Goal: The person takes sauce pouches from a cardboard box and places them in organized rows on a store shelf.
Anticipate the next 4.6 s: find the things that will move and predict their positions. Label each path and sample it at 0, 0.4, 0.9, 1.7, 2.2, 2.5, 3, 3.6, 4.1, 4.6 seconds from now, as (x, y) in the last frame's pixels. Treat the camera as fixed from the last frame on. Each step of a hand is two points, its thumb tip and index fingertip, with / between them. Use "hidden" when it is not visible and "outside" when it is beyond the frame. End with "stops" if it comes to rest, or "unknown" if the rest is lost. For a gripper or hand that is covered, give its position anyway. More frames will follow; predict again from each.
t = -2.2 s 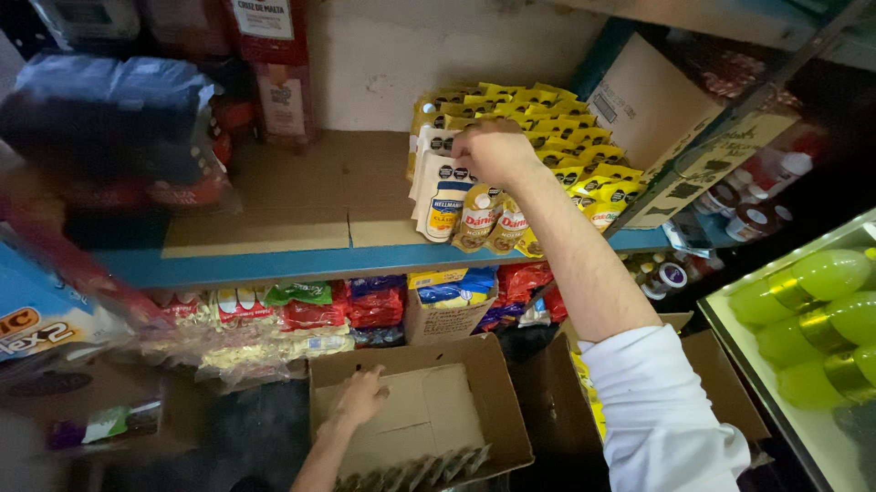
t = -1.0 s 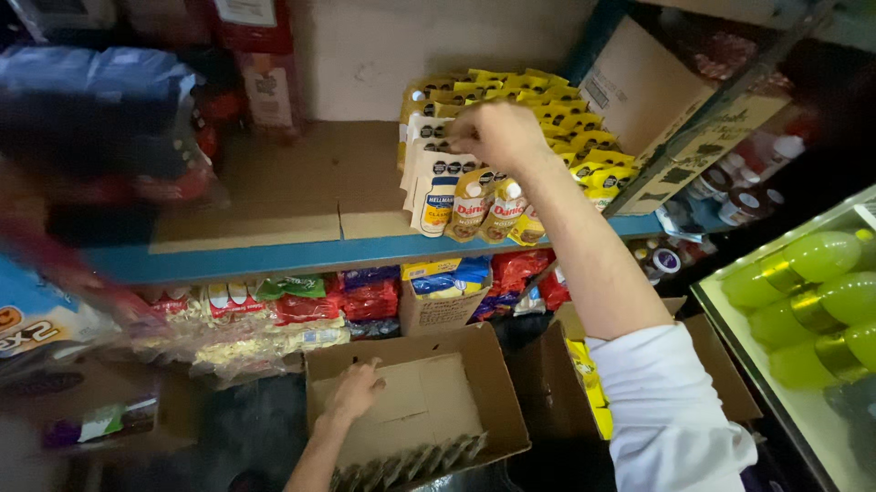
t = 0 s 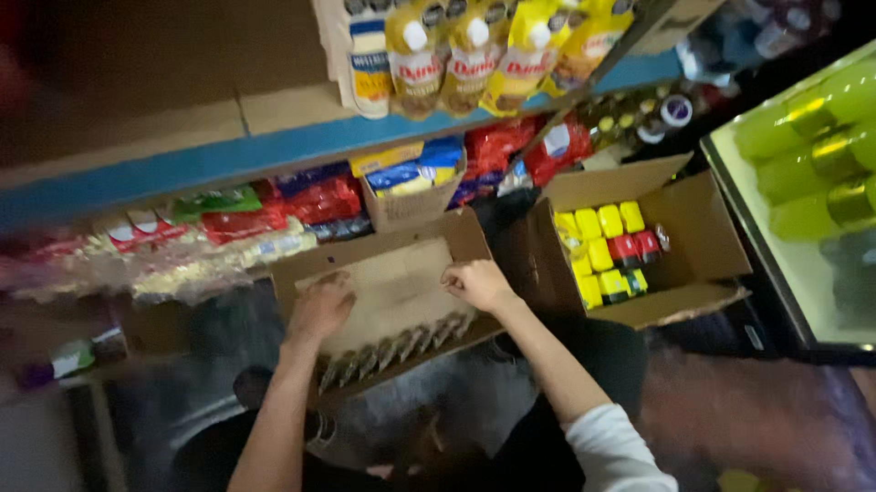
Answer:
white Hellmann's mayonnaise pouch: (463, 325) (463, 325) (459, 325) (459, 321) (473, 300) (452, 281) (378, 214) (332, 89) (326, 94) (318, 83)
left hand: (353, 292)/(346, 280) (346, 300)/(336, 283) (342, 304)/(330, 289) (336, 302)/(330, 284) (344, 293)/(339, 273) (348, 289)/(344, 271) stops
right hand: (448, 288)/(449, 284) (463, 322)/(465, 321) (465, 325)/(467, 327) (469, 319)/(475, 322) (489, 283)/(489, 288) (478, 246)/(480, 248) (402, 127)/(411, 126) (359, 5)/(365, 2) (353, 10)/(354, 0) (326, 103)/(366, 3)

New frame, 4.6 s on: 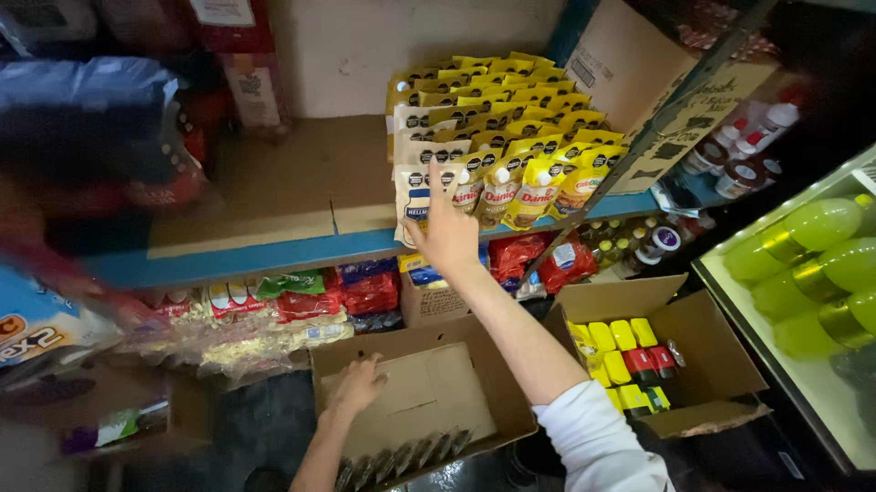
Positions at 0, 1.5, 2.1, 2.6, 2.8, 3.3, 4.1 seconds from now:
left hand: (386, 375)/(380, 356) (382, 377)/(380, 359) (382, 378)/(377, 360) (386, 381)/(381, 361) (386, 379)/(380, 380) (377, 384)/(371, 371) (378, 388)/(371, 374)
right hand: (399, 219)/(435, 161) (402, 233)/(424, 249) (401, 244)/(416, 246) (406, 250)/(422, 261) (409, 307)/(424, 310) (462, 431)/(464, 427) (467, 440)/(469, 444)

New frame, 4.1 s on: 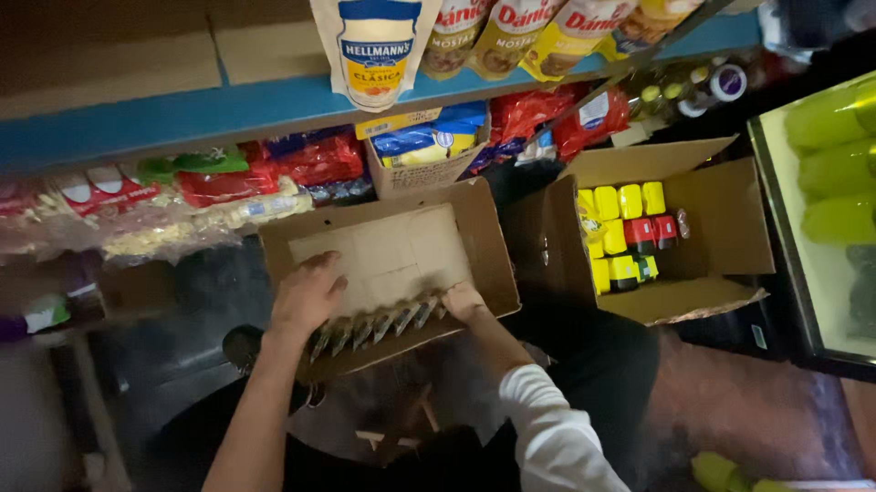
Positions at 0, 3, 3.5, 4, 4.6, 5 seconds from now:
white Hellmann's mayonnaise pouch: (443, 303) outside outside stops
right hand: (448, 302)/(451, 303) outside outside outside (433, 298)/(433, 286) (444, 308)/(444, 309)

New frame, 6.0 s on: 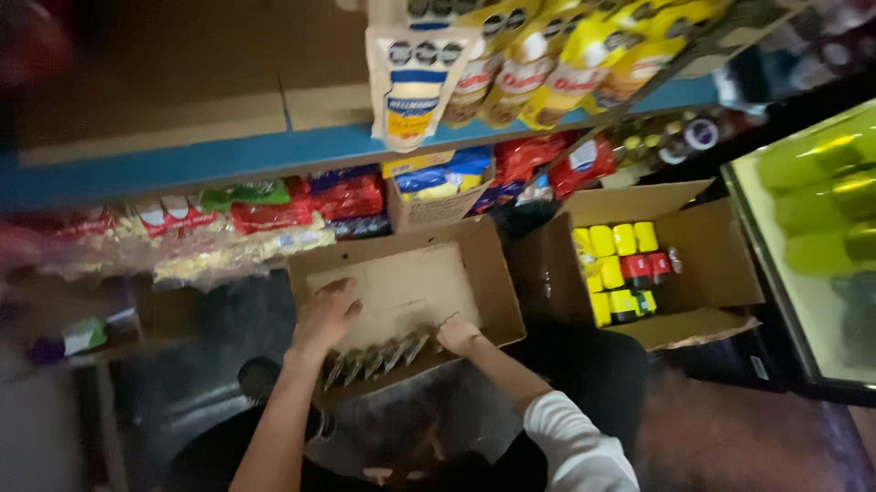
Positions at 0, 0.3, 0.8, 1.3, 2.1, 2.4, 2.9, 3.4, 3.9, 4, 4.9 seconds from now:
white Hellmann's mayonnaise pouch: (438, 339) (452, 318) (398, 262) (164, 40) outside outside outside stops
left hand: (361, 303)/(353, 283) (367, 295)/(354, 281) (365, 288)/(360, 278) (366, 285)/(363, 269) (369, 283)/(362, 263) (369, 282)/(365, 265) (364, 285)/(365, 270) (371, 284)/(370, 265) (375, 294)/(368, 277) stops
right hand: (451, 337)/(457, 342) (466, 305)/(469, 310) (408, 197)/(421, 198) outside outside outside outside outside (447, 277)/(448, 274) (442, 292)/(442, 290) (430, 344)/(433, 348)

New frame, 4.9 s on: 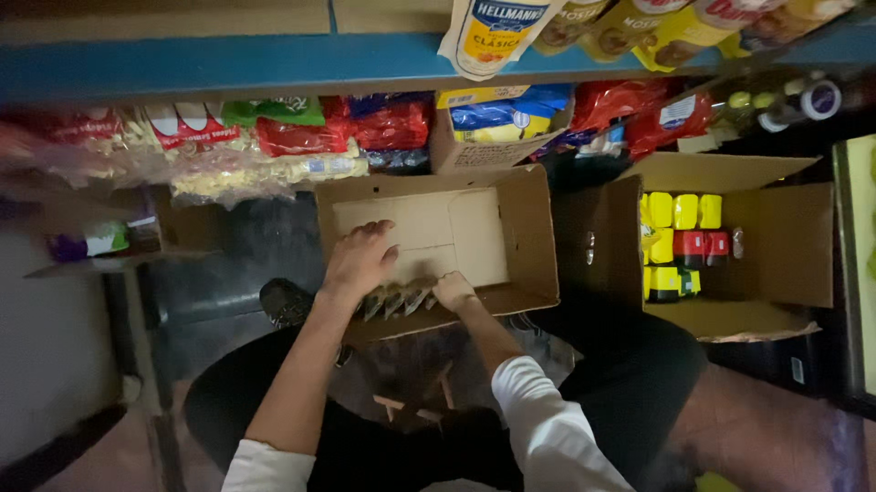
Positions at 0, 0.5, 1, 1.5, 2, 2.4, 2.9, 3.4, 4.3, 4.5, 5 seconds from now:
white Hellmann's mayonnaise pouch: (433, 297) (455, 264) (424, 260) outside outside outside outside hidden hidden hidden hidden
left hand: (401, 244)/(390, 226) (397, 240)/(388, 231) (397, 228)/(395, 216) (391, 229)/(393, 212) (400, 226)/(398, 202) (398, 229)/(396, 213) (395, 227)/(396, 209) (392, 228)/(393, 207) (385, 241)/(375, 223) (382, 244)/(369, 224) (381, 247)/(368, 227)
right hand: (447, 293)/(449, 297) (473, 257)/(475, 263) (449, 163)/(465, 167) outside outside outside outside outside (433, 278)/(433, 275) (429, 283)/(433, 287) (434, 294)/(438, 297)

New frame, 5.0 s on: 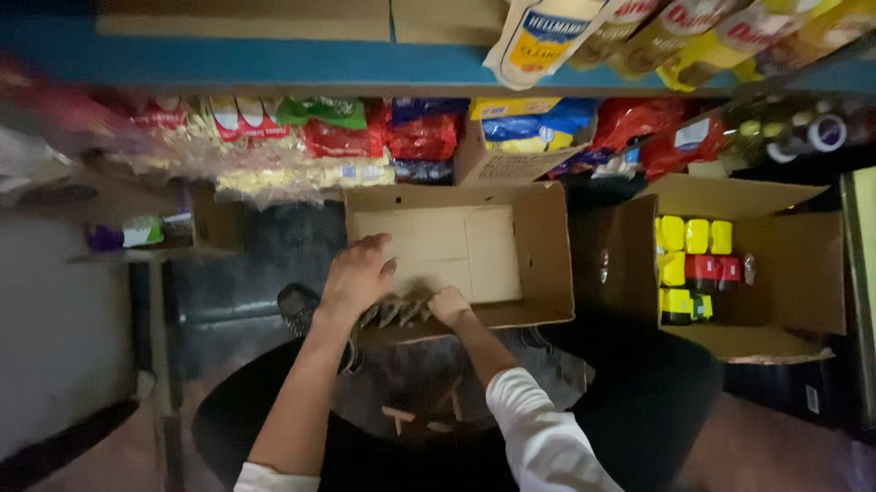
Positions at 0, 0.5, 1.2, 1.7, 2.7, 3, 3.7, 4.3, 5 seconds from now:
white Hellmann's mayonnaise pouch: (428, 309) (455, 282) (412, 110) outside outside outside (476, 8) stops
left hand: (399, 259)/(387, 240) (399, 252)/(389, 230) (401, 242)/(397, 225) (398, 241)/(394, 220) (398, 243)/(398, 225) (399, 246)/(395, 241) (397, 244)/(392, 245) (398, 253)/(392, 235) (403, 251)/(391, 232)
right hand: (442, 312)/(446, 315) (465, 276)/(470, 282) (424, 22)/(438, 23) outside outside outside (508, 30)/(516, 27) (431, 295)/(434, 288) (422, 310)/(425, 313)

